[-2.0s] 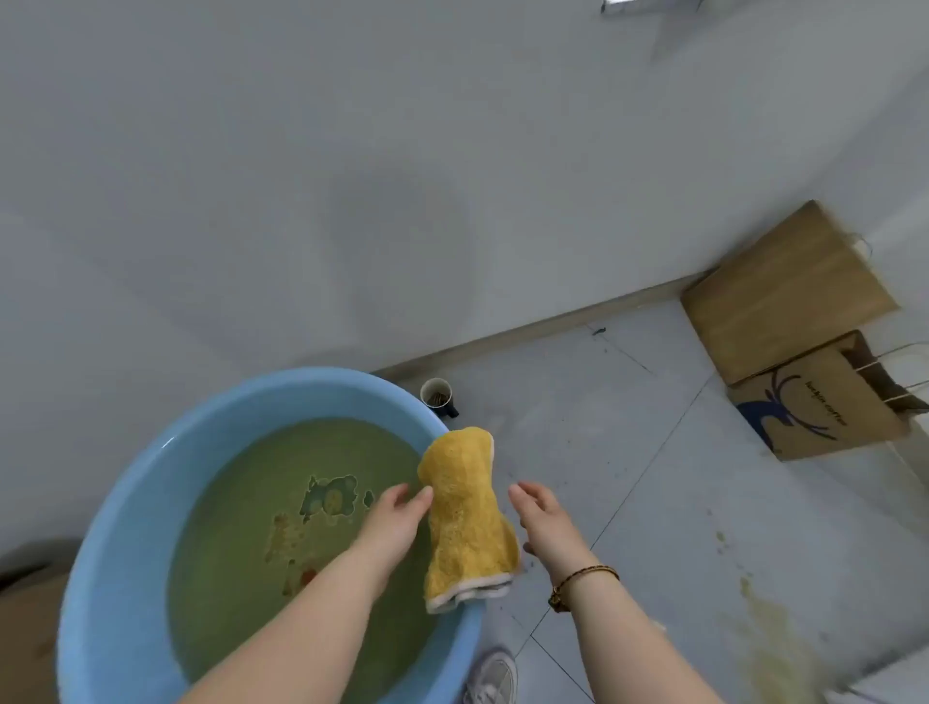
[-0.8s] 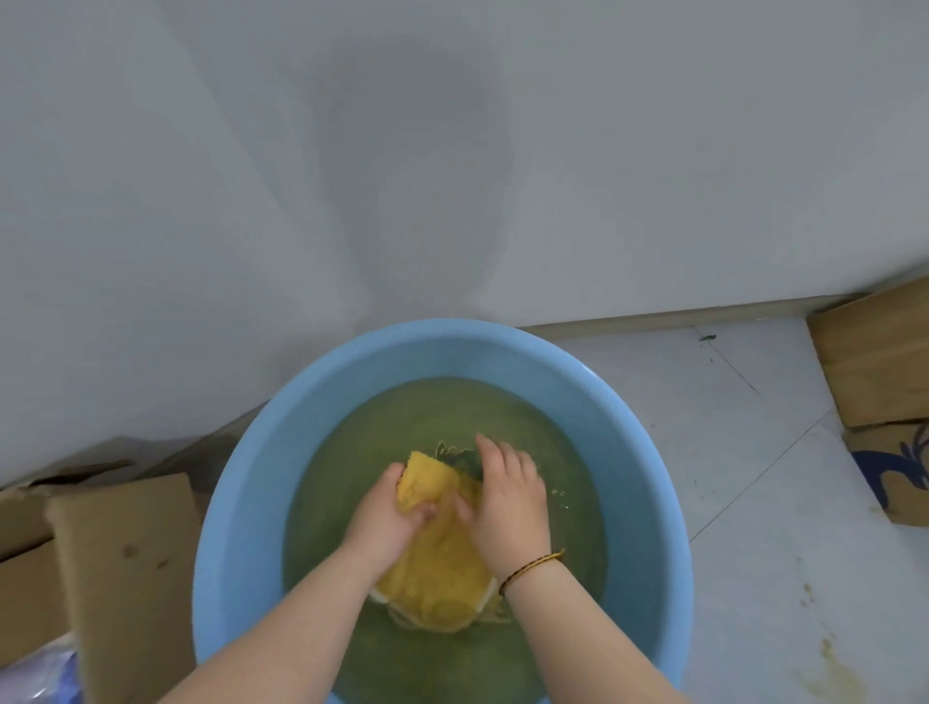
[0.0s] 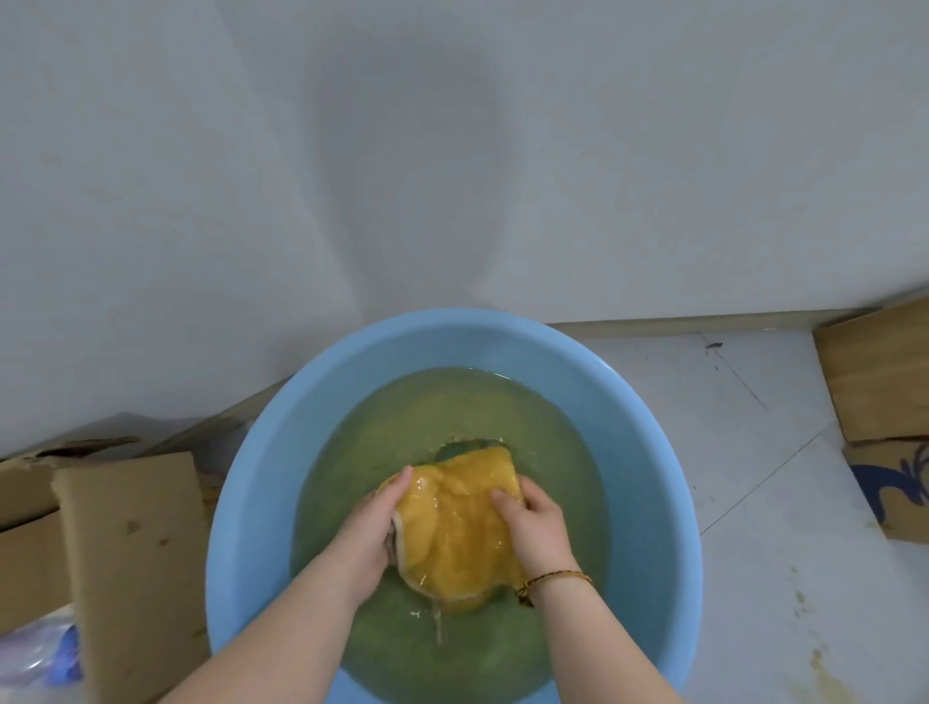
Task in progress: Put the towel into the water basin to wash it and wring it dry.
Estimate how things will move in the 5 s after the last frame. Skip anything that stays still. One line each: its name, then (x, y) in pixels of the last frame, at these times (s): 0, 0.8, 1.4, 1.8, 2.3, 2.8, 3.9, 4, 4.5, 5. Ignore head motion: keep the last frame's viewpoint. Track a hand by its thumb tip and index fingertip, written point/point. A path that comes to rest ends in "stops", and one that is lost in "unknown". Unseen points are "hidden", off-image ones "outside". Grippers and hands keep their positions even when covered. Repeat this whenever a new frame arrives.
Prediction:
yellow towel with white trim: (457, 525) (455, 474) (462, 536) (476, 497) (440, 500) (437, 509) (478, 513) (491, 509) (402, 561) (399, 537)
left hand: (419, 465)/(434, 475) (374, 363)/(473, 397) (476, 597)/(475, 517) (445, 482)/(485, 435) (448, 409)/(457, 443) (412, 356)/(411, 443) (436, 476)/(464, 452) (438, 484)/(477, 422) (475, 435)/(448, 468) (407, 367)/(394, 461)
right hand: (487, 490)/(480, 477) (445, 535)/(503, 405) (479, 503)/(473, 457) (448, 535)/(477, 522) (470, 500)/(464, 482) (402, 582)/(438, 565) (510, 507)/(492, 496) (522, 512)/(515, 508) (455, 521)/(425, 539) (393, 534)/(395, 538)

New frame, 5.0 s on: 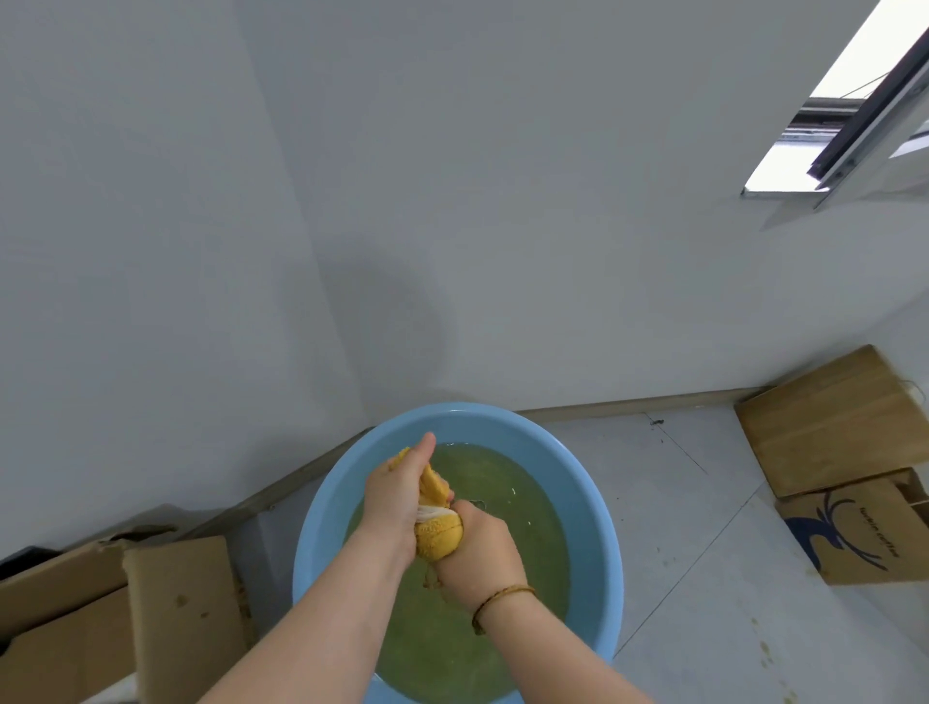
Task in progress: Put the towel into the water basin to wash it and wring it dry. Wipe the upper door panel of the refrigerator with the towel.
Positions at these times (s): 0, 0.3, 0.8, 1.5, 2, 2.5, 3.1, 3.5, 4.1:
yellow towel with white trim: (434, 520) (431, 515) (463, 478) outside hidden hidden hidden hidden hidden
left hand: (434, 433)/(434, 475) (428, 445)/(419, 476) (451, 437)/(469, 429) outside unknown
right hand: (429, 524)/(430, 526) (420, 551)/(431, 540) (443, 510)/(463, 476) outside unknown

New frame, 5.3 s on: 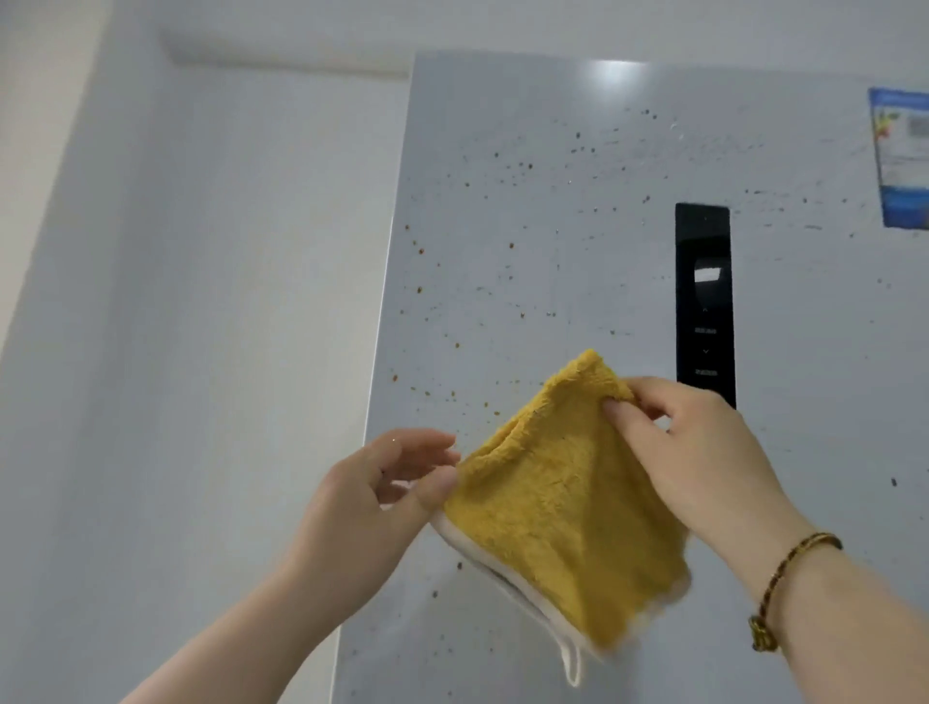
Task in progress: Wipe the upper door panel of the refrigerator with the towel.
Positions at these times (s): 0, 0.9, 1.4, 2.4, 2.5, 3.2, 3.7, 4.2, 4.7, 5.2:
yellow towel with white trim: (569, 501) (490, 230) (509, 107) (541, 118) (632, 122) (818, 127) (759, 153) (724, 172) (735, 188) outside
left hand: (459, 466)/(466, 456) (416, 324)/(368, 265) (413, 327)/(381, 277) (406, 334)/(383, 285) (403, 338)/(381, 284) (612, 363)/(604, 316) (604, 245)/(600, 199) (608, 245)/(599, 196) (625, 244)/(600, 194) (726, 296)/(686, 266)
right hand: (594, 386)/(582, 405) (445, 247)/(437, 202) (440, 111)/(453, 66) (480, 134)/(494, 78) (562, 129)/(594, 80) (740, 131)/(768, 85) (709, 175)/(705, 116) (677, 197)/(666, 134) (687, 207)/(680, 144) (897, 192)/outside

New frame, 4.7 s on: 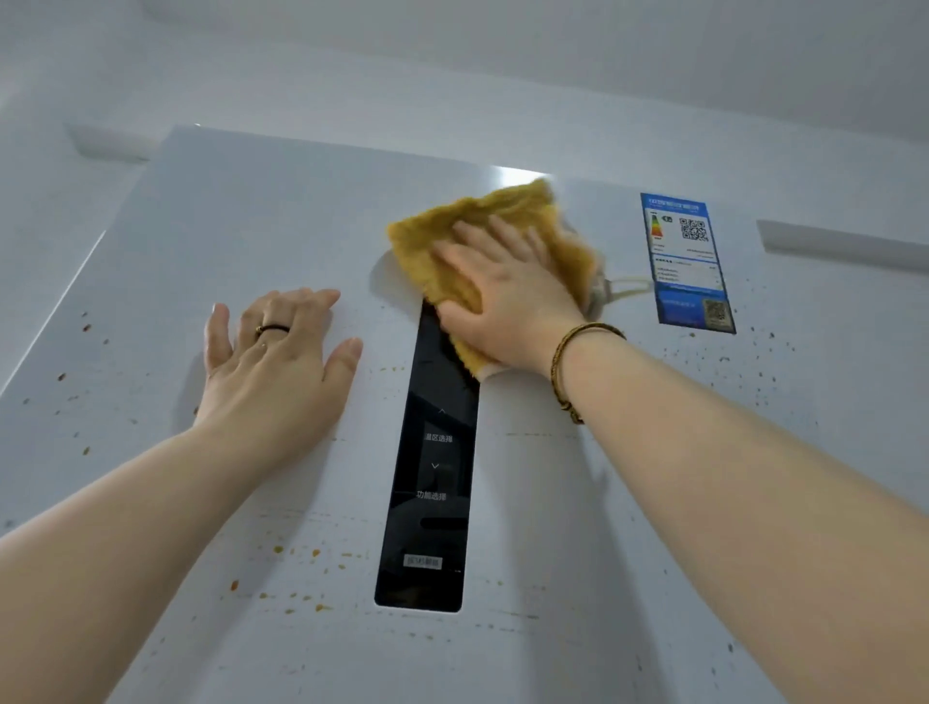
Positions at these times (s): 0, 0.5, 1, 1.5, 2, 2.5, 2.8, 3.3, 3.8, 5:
yellow towel with white trim: (493, 271) (751, 304) (783, 354) (805, 404) (790, 423) (689, 415) (466, 407) (349, 450) (235, 518) (267, 339)
left hand: (347, 324)/(331, 268) (413, 391)/(407, 352) (416, 496)/(403, 458) (423, 501)/(399, 463) (437, 497)/(409, 463) (378, 494)/(376, 444) (144, 508)/(156, 392) (50, 521)/(41, 432) outside/(36, 435) outside
right hand: (436, 287)/(432, 223) (674, 285)/(706, 250) (696, 323)/(739, 287) (712, 374)/(749, 330) (693, 383)/(738, 342) (592, 385)/(635, 331) (359, 427)/(394, 325) (247, 504)/(283, 406) (126, 571)/(168, 475) (147, 340)/(209, 278)

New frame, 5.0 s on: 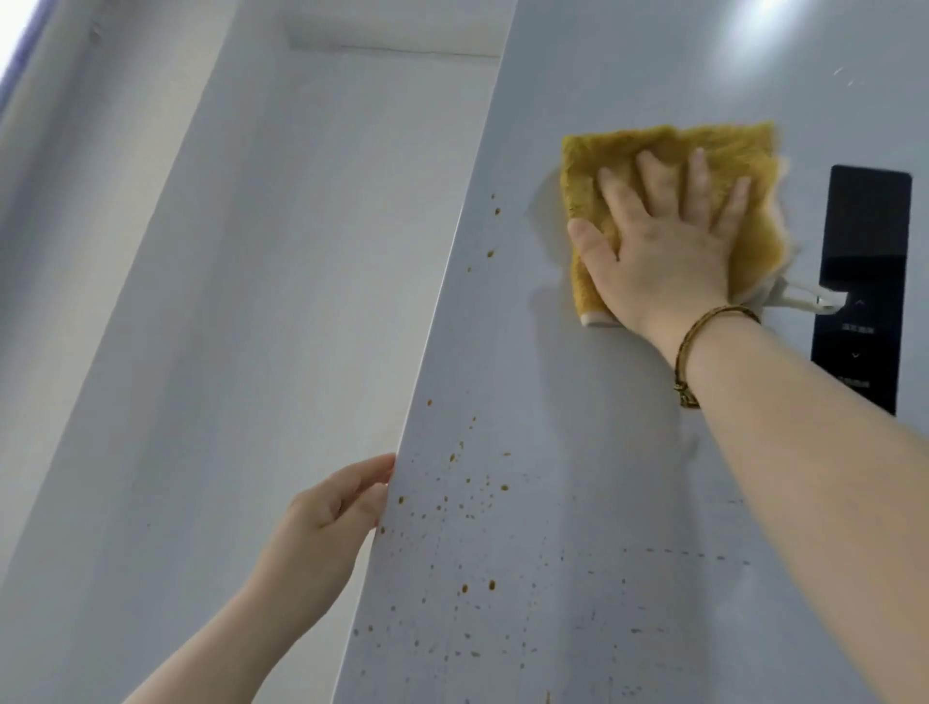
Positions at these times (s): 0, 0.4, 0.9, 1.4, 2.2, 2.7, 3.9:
yellow towel with white trim: (672, 222) (548, 246) (550, 237) (563, 349) (456, 578) (435, 681) (570, 682)
left hand: (379, 478)/(410, 454) (386, 483)/(403, 459) (386, 482)/(406, 463) (378, 510)/(409, 474) (344, 504)/(389, 473) (354, 510)/(404, 469) (407, 528)/(414, 461)
right hand: (569, 221)/(599, 161) (481, 296)/(473, 213) (471, 260)/(487, 186) (487, 367)/(483, 308) (422, 639)/(389, 576) outside/(367, 642) outside/(511, 583)

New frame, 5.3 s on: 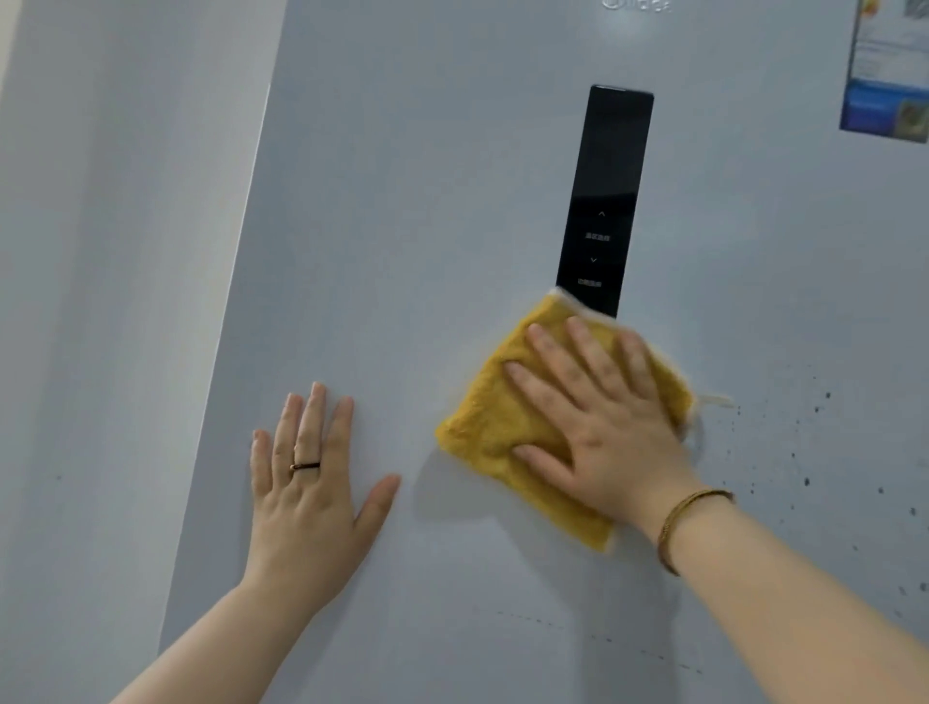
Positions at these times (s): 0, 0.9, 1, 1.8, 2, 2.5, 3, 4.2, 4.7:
yellow towel with white trim: (566, 417) (883, 419) (825, 430) (784, 513) (901, 514) (830, 583) (842, 688) (677, 536) (626, 544)
left hand: (389, 456)/(342, 400) (529, 462)/(473, 403) (547, 461)/(475, 404) (566, 497)/(513, 417) (546, 501)/(513, 418) (553, 496)/(509, 415) (553, 508)/(512, 427) (419, 548)/(397, 493) (382, 573)/(380, 511)
right hand: (508, 423)/(516, 349) (843, 372)/(918, 344) (781, 384)/(861, 362) (710, 491)/(746, 424) (862, 476)/(925, 435) (755, 541)/(807, 483) (784, 632)/(865, 590) (612, 517)/(634, 448) (557, 538)/(578, 461)

